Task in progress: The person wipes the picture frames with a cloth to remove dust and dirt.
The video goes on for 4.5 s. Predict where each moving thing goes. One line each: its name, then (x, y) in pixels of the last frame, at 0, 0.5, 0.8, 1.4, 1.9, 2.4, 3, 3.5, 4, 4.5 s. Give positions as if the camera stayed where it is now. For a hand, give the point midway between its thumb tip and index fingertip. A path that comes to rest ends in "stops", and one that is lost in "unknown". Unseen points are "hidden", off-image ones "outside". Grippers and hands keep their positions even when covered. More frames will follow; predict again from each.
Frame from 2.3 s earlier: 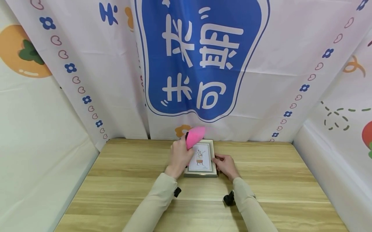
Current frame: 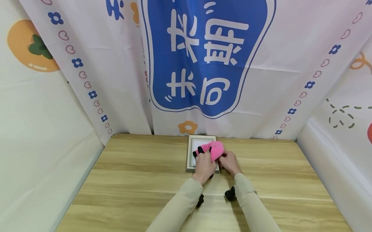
pink cloth with black trim: (211, 151) (212, 146) (200, 135) (186, 127) (191, 140) (196, 141) (200, 141) (207, 142) (213, 143) (203, 133)
left hand: (207, 159) (206, 151) (196, 140) (179, 135) (191, 146) (195, 150) (197, 150) (203, 150) (206, 146) (197, 136)

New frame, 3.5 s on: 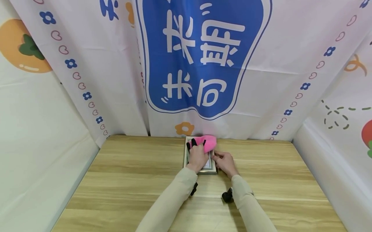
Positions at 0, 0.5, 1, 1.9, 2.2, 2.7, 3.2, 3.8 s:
pink cloth with black trim: (204, 143) (210, 144) (200, 135) (193, 151) (196, 152) (200, 151) (208, 151) (193, 156)
left hand: (200, 151) (203, 148) (194, 137) (191, 157) (193, 160) (197, 160) (203, 160) (186, 150)

